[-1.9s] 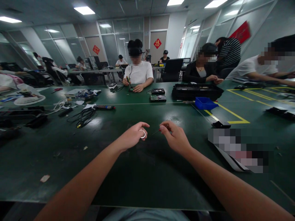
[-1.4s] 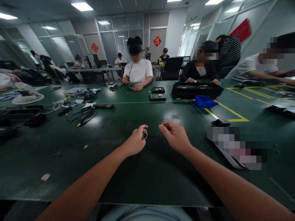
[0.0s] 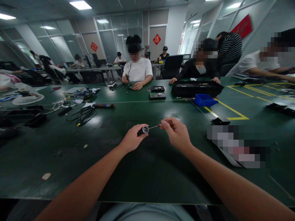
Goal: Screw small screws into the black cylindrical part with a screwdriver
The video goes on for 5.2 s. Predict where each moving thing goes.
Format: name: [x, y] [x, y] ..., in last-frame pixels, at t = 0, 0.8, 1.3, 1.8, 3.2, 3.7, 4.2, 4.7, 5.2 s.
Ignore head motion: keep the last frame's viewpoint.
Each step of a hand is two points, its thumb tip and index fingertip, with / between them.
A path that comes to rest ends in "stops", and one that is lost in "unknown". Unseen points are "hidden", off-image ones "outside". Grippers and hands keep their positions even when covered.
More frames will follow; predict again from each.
small connector pin insert: hidden hidden hidden hidden hidden hidden [148, 133] [151, 135] [153, 139]
right hand: [162, 122]/[161, 124] [159, 129]/[157, 128] [161, 126]/[158, 122] [162, 126]/[158, 125] [163, 122]/[162, 125] [162, 123]/[161, 125] [160, 125]/[159, 127] [160, 125]/[160, 126] [162, 123]/[161, 124]

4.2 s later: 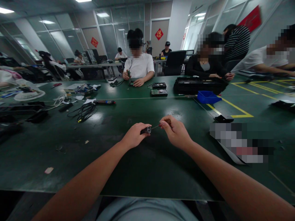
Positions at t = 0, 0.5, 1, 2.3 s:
black cylindrical connector with silver rim: [146, 130] [145, 129] [145, 129] [102, 117]
small connector pin insert: [149, 130] [152, 132] [154, 136] hidden
left hand: [149, 134]/[152, 127] [148, 132]/[150, 125] [152, 132]/[150, 128] [107, 110]/[106, 112]

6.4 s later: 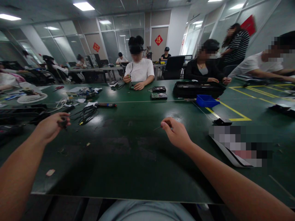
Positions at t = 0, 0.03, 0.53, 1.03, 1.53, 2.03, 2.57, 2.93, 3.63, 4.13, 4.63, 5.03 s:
right hand: [162, 123]/[161, 125] [162, 123]/[161, 125] [161, 124]/[160, 125] [163, 122]/[163, 126] [164, 120]/[162, 121] [161, 123]/[166, 128] [162, 125]/[160, 127] [164, 122]/[163, 121] [168, 118]/[166, 121] [167, 119]/[165, 121] [163, 122]/[164, 125] [165, 121]/[161, 125]

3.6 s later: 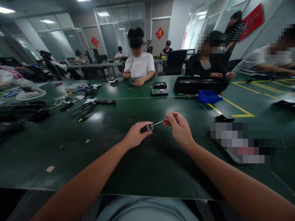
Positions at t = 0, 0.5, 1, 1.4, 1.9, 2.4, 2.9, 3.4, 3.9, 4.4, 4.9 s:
small red-handled screwdriver: [164, 120] [163, 121] [162, 122] [162, 124] [161, 125] [161, 126] [161, 124] [162, 120] [164, 120] [162, 123] [161, 125]
right hand: [168, 114]/[166, 117] [167, 115]/[165, 118] [163, 119]/[164, 122] [165, 117]/[161, 121] [163, 119]/[160, 123] [163, 120]/[160, 122] [163, 118]/[160, 122] [167, 114]/[164, 118] [169, 113]/[166, 117] [162, 118]/[165, 123] [162, 121]/[160, 124]

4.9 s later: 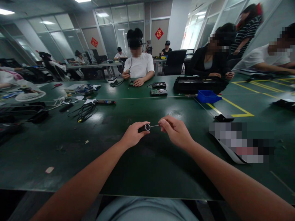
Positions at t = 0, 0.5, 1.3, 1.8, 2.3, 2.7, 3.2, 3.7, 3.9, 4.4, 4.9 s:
small red-handled screwdriver: [160, 125] [160, 126] [160, 127] [159, 125] [160, 125] [162, 121] [164, 119] [168, 115] stops
black cylindrical connector with silver rim: [145, 128] [145, 128] [144, 127] [144, 127] [144, 128] [145, 127] [143, 126] [146, 130] [149, 132] [150, 131] [104, 115]
small connector pin insert: hidden hidden hidden hidden hidden [148, 127] [155, 134] [155, 134] [155, 132] [153, 131] hidden
left hand: [149, 132]/[150, 123] [149, 133]/[151, 124] [148, 132]/[150, 123] [148, 131]/[149, 122] [148, 132]/[149, 123] [149, 131]/[150, 122] [147, 129]/[148, 122] [153, 132]/[152, 130] [157, 135]/[156, 133] [155, 133]/[154, 131] [106, 110]/[109, 108]
right hand: [161, 121]/[159, 125] [161, 121]/[159, 125] [161, 121]/[158, 125] [160, 121]/[159, 124] [163, 120]/[160, 123] [166, 114]/[163, 118] [170, 112]/[167, 116] [175, 109]/[172, 112] [175, 110]/[172, 112] [174, 110]/[171, 112] [173, 111]/[169, 113]

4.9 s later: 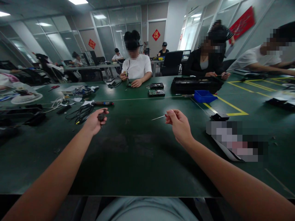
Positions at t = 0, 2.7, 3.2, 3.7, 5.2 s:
small red-handled screwdriver: [165, 116] [163, 118] [163, 117] [163, 118] [160, 122]
black cylindrical connector with silver rim: hidden hidden hidden [36, 131] [144, 132]
right hand: [170, 111]/[166, 113] [167, 112]/[165, 115] [167, 112]/[165, 115] [167, 113]/[164, 116] [163, 116]/[160, 119]

